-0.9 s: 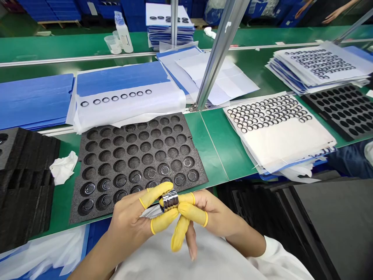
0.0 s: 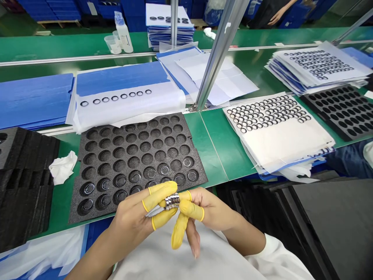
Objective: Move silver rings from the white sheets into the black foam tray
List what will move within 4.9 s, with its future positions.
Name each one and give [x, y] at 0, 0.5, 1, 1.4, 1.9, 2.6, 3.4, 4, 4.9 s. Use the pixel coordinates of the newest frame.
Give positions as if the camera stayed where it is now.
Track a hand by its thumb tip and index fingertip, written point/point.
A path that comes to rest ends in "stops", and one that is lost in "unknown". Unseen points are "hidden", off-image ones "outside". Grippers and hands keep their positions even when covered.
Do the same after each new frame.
stack of silver rings: [172, 202] [174, 203] [171, 202] [170, 204] [169, 207] [172, 201] [171, 208] [176, 185] [164, 184]
left hand: [171, 209]/[177, 186] [168, 214]/[175, 185] [166, 212]/[169, 182] [167, 217]/[168, 184] [172, 222]/[171, 190] [170, 211]/[176, 193] [165, 206]/[172, 187] [158, 197]/[163, 190] [148, 191]/[153, 190]
right hand: [180, 201]/[165, 221] [170, 216]/[167, 230] [171, 216]/[167, 223] [171, 204]/[173, 208] [173, 201]/[174, 208] [172, 206]/[155, 224] [169, 213]/[175, 214] [171, 192]/[165, 193] [175, 183]/[176, 195]

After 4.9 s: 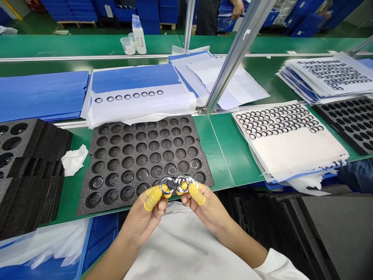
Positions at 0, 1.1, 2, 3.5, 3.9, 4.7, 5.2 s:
stack of silver rings: [176, 185] [185, 167] [178, 186] [179, 201] [178, 199] [182, 197] [177, 190]
left hand: [161, 190]/[164, 190] [136, 182]/[139, 178] [153, 192]/[159, 177] [181, 214]/[179, 185] [177, 212]/[172, 183] [179, 210]/[177, 182] [171, 207]/[170, 176]
right hand: [189, 184]/[186, 197] [185, 171]/[182, 169] [177, 188]/[158, 194] [181, 212]/[171, 222] [175, 209]/[167, 218] [185, 205]/[159, 212] [182, 204]/[175, 217]

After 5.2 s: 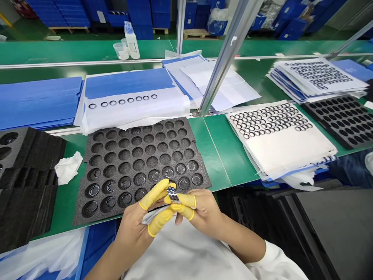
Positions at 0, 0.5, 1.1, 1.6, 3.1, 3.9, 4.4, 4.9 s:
stack of silver rings: [173, 194] [168, 200] [171, 190] [175, 183] [181, 179] [187, 172] [188, 175] [180, 159]
silver ring: hidden hidden hidden [161, 186] [110, 172] stops
left hand: [167, 211]/[165, 179] [167, 211]/[163, 187] [162, 202]/[165, 184] [154, 190]/[156, 190] [108, 177]/[110, 179] [109, 177]/[110, 181] [109, 177]/[109, 179] [110, 177]/[112, 177]
right hand: [177, 207]/[171, 221] [166, 227]/[155, 209] [171, 199]/[166, 201] [180, 184]/[175, 190] [183, 180]/[176, 187] [188, 171]/[180, 176] [197, 173]/[188, 186] [177, 161]/[178, 161]

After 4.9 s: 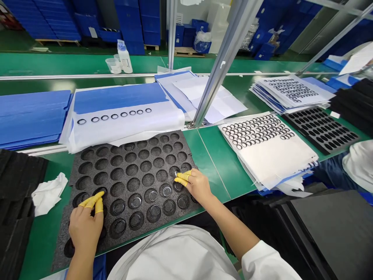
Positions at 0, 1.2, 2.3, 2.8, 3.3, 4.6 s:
small bunch of silver rings: [95, 120] [86, 117] [103, 110] [89, 110] [72, 110] hidden
small bunch of silver rings: [145, 111] [149, 105] [147, 99] [141, 126] [146, 140] [148, 172]
left hand: [99, 200]/[100, 199] [93, 118]/[88, 114] [111, 113]/[106, 109] unknown
right hand: [173, 177]/[174, 176] [154, 111]/[155, 109] [145, 103]/[147, 102] [149, 127]/[149, 131] [152, 135]/[151, 138] [148, 168]/[146, 171]

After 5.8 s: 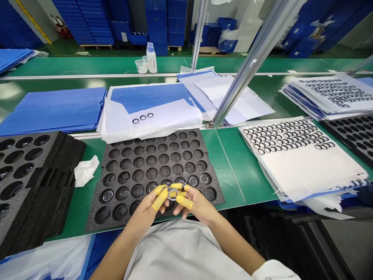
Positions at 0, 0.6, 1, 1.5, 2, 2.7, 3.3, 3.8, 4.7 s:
small bunch of silver rings: [171, 194] [178, 191] [183, 192] [186, 197] [186, 204] [185, 208] [186, 213] [178, 210] [182, 221]
small bunch of silver rings: [182, 187] [184, 190] [184, 192] [187, 197] [188, 205] [189, 207] [189, 213] [184, 212] [184, 220]
left hand: [170, 193]/[170, 195] [174, 195]/[173, 186] [176, 198]/[178, 188] [166, 195]/[171, 182] [179, 216]/[182, 191] [177, 216]/[183, 197] [182, 225]/[186, 203] [176, 218]/[178, 194] [179, 232]/[182, 206]
right hand: [174, 198]/[168, 187] [174, 195]/[175, 197] [175, 195]/[173, 197] [194, 181]/[168, 208] [191, 191]/[185, 232] [188, 213]/[165, 218] [190, 217]/[165, 231] [181, 224]/[175, 235] [184, 226]/[179, 246]

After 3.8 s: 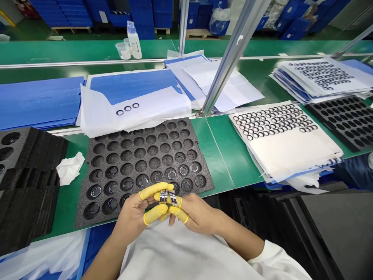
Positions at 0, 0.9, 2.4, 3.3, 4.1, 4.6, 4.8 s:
small bunch of silver rings: [166, 197] [167, 207] [171, 203] [169, 208] [172, 210] [171, 206] [168, 208]
small bunch of silver rings: [172, 198] [169, 206] [175, 202] [172, 207] [174, 210] [173, 206] [171, 208]
left hand: [163, 205]/[166, 182] [166, 217]/[166, 192] [170, 221]/[175, 188] [172, 219]/[168, 197] [167, 222]/[173, 201] [170, 235]/[168, 184] [175, 222]/[171, 192]
right hand: [168, 210]/[164, 220] [165, 211]/[165, 230] [170, 218]/[167, 224] [163, 229]/[163, 228] [171, 230]/[167, 237] [168, 216]/[164, 222] [165, 213]/[167, 221]

